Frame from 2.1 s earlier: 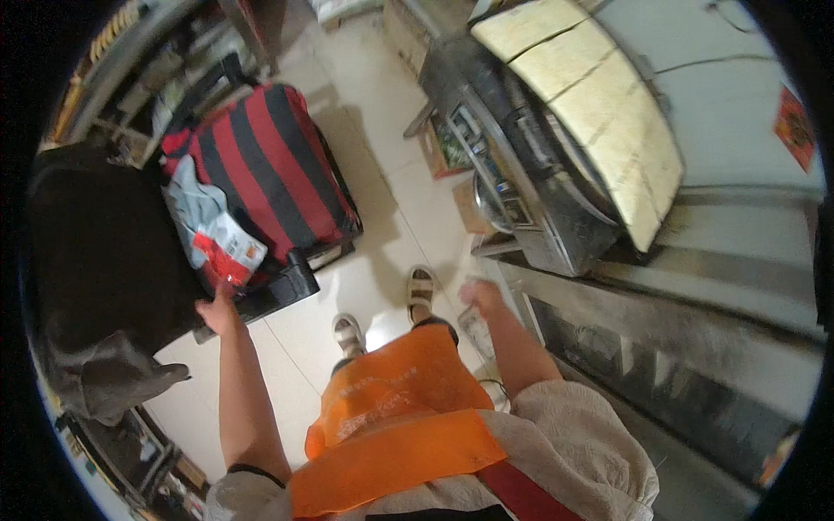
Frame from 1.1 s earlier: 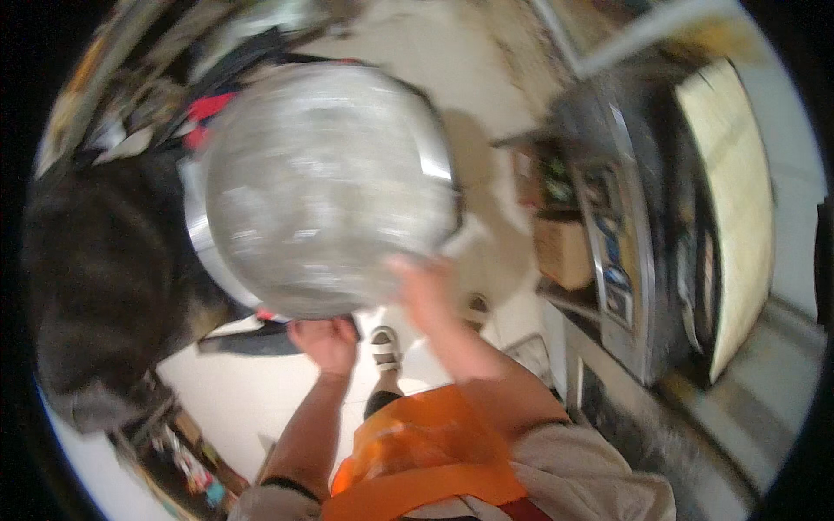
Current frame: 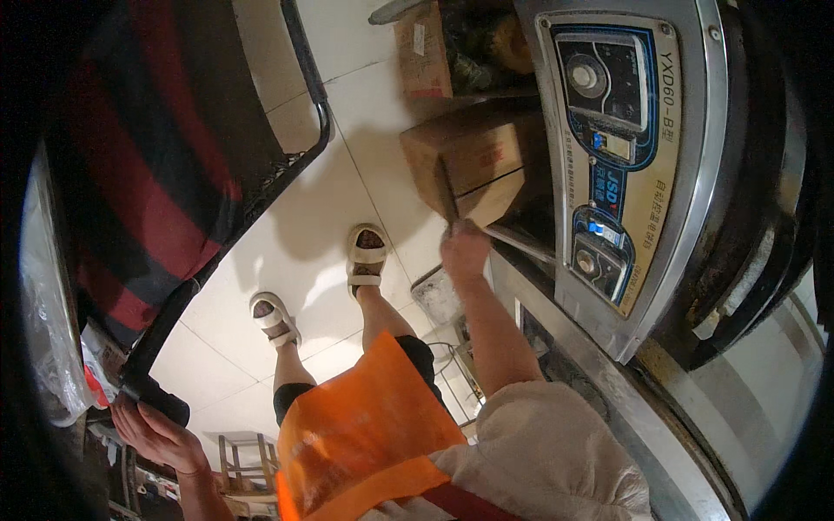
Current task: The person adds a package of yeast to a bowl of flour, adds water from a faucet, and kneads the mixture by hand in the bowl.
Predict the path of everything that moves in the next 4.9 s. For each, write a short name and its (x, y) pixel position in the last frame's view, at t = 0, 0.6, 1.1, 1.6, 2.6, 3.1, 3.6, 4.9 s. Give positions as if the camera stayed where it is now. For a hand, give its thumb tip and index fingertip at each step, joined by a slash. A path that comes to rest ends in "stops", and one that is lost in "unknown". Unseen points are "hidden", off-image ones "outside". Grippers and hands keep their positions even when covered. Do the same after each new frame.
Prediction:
left hand: (143, 407)/(123, 392) (139, 408)/(123, 393) (136, 429)/(114, 408) (145, 425)/(120, 406) outside outside outside (178, 520)/(177, 518)
right hand: (446, 228)/(455, 229) (479, 164)/(490, 141) (461, 141)/(456, 137) (471, 133)/(464, 138) outside outside outside (144, 505)/(138, 503)

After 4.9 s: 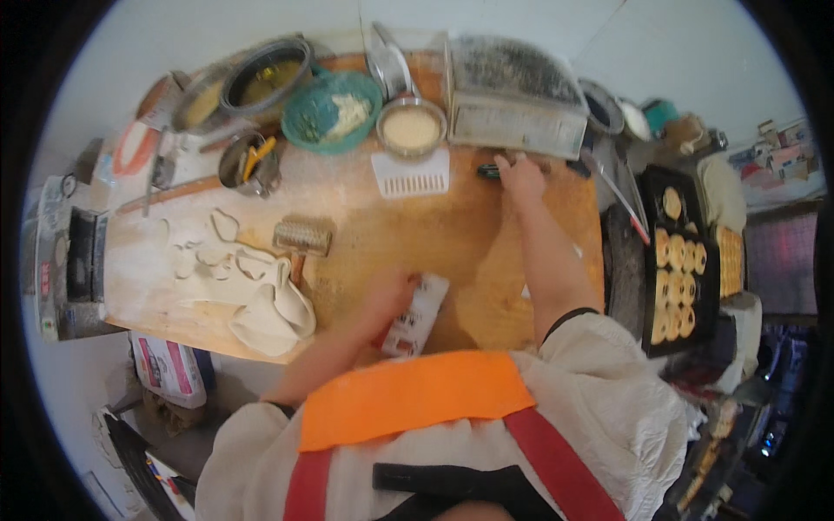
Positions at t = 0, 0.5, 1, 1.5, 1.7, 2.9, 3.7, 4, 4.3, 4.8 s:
red and silver yeast packet: (412, 317) (414, 314) (415, 317) (420, 436) (438, 478) outside outside outside outside hidden
teal utility knife: (498, 171) (464, 315) (497, 289) (529, 263) (529, 263) hidden hidden hidden hidden hidden
left hand: (419, 281)/(416, 279) (418, 273)/(415, 279) (415, 275)/(416, 275) (422, 448)/(420, 448) (452, 483)/(448, 483) outside outside outside outside outside
right hand: (502, 166)/(519, 154) (470, 342)/(465, 303) (504, 350)/(486, 322) (435, 427)/(432, 419) (454, 475)/(450, 469) outside outside outside outside outside

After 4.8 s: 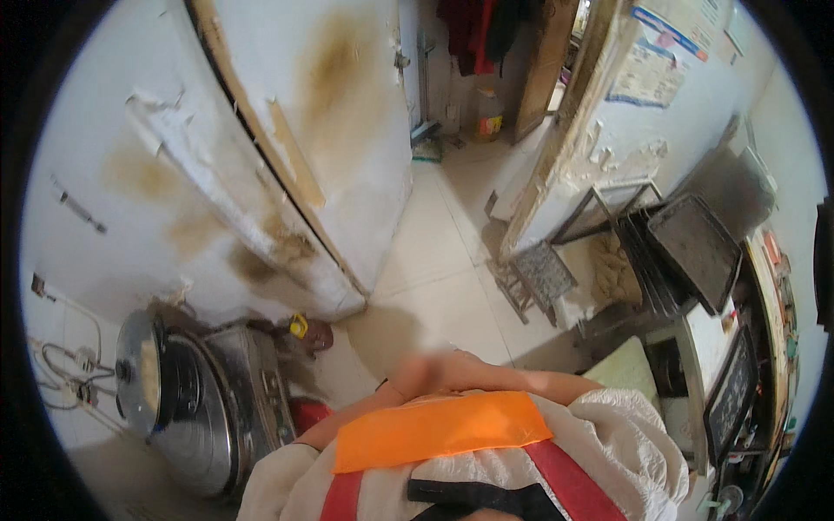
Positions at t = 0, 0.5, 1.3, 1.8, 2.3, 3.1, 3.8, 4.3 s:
red and silver yeast packet: hidden hidden (486, 98) (560, 69) (597, 63) (643, 61) stops
left hand: (436, 370)/(436, 365) (443, 208)/(440, 205) (488, 104)/(487, 104) (561, 66)/(563, 66) (597, 59)/(600, 59) (646, 58)/(647, 59) (646, 66)/(647, 68) (646, 65)/(647, 67)
right hand: (435, 387)/(446, 380) (447, 210)/(451, 216) (494, 81)/(495, 86) (539, 112)/(537, 115) (590, 95)/(587, 94) (636, 67)/(640, 70) stops

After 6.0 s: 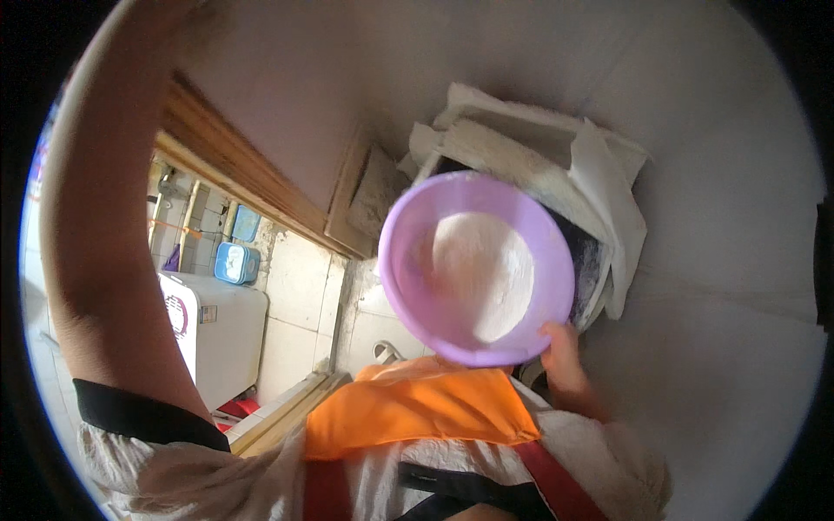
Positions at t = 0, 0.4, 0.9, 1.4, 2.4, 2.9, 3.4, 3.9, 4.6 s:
purple plastic basin of flour: (477, 268) (439, 265) (368, 266) (223, 311) (182, 159) (193, 153) (206, 141) stops
right hand: (543, 332)/(541, 317) (502, 347)/(499, 335) (446, 327)/(442, 290) (284, 296)/(276, 294) (201, 76)/(204, 76) (212, 89)/(216, 91) (204, 130)/(212, 125) (200, 152)/(200, 150) (197, 164)/(192, 163)

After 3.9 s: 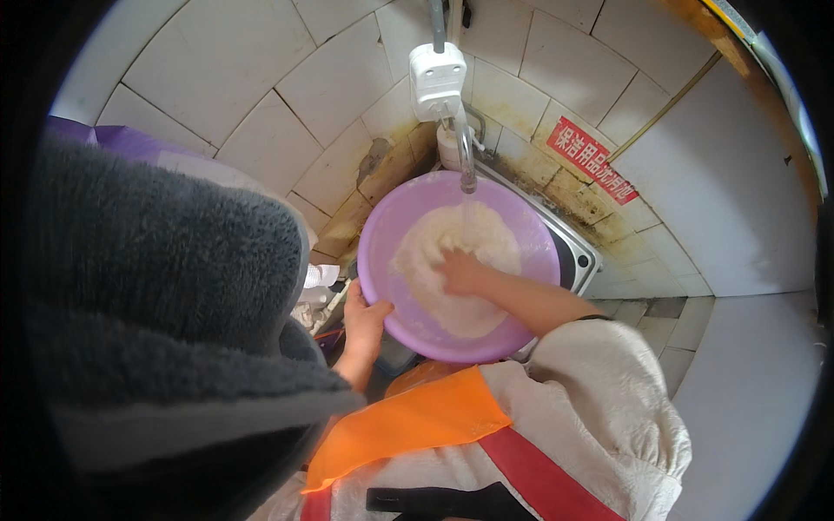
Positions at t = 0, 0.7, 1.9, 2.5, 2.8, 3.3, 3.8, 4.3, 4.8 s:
purple plastic basin of flour: (459, 266) (462, 272) (471, 274) (476, 277) (466, 274) (460, 283) (457, 266) (461, 276) (459, 277)
left hand: (389, 303)/(376, 276) (390, 316)/(382, 290) (391, 295)/(392, 278) (411, 340)/(401, 315) (393, 299)/(384, 270) (380, 312)/(378, 292) (384, 318)/(381, 293) (379, 293)/(379, 267) (370, 280)/(368, 260)
right hand: (452, 281)/(444, 265) (442, 296)/(423, 275) (458, 282)/(456, 256) (418, 280)/(420, 263) (449, 289)/(446, 261) (458, 289)/(454, 266) (455, 268)/(455, 247) (463, 292)/(458, 272) (451, 327)/(439, 306)

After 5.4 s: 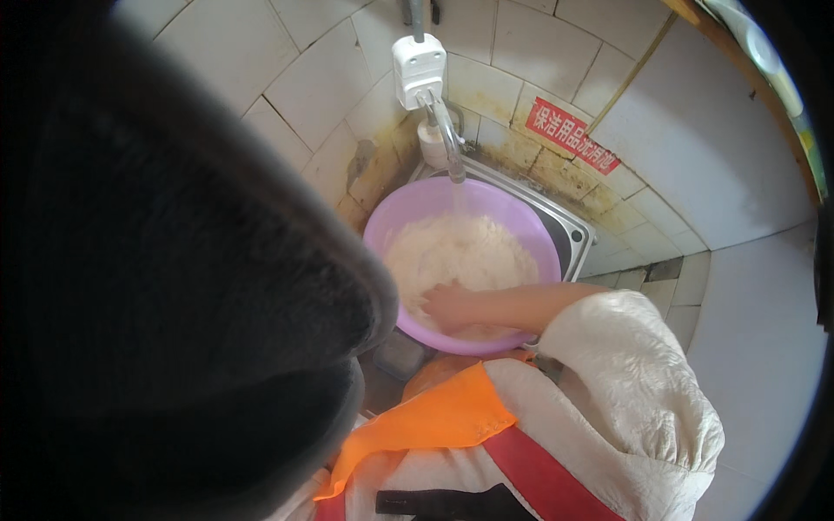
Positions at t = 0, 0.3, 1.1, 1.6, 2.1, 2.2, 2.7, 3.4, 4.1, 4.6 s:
purple plastic basin of flour: (461, 266) (474, 264) (465, 275) (468, 268) (462, 273) (458, 275) (475, 270) (469, 272) (458, 270) (479, 275)
left hand: (382, 283)/(369, 262) (419, 334)/(407, 309) (381, 300)/(365, 278) (396, 317)/(388, 294) (410, 338)/(381, 312) (394, 328)/(369, 305) (422, 345)/(411, 320) (424, 347)/(403, 315) (410, 338)/(383, 310) (406, 337)/(396, 303)
right hand: (444, 332)/(427, 308) (446, 244)/(456, 220) (430, 328)/(411, 302) (411, 311)/(402, 287) (440, 272)/(436, 239) (423, 320)/(404, 290) (447, 269)/(448, 231) (438, 288)/(429, 252) (419, 311)/(405, 274) (474, 266)/(467, 235)

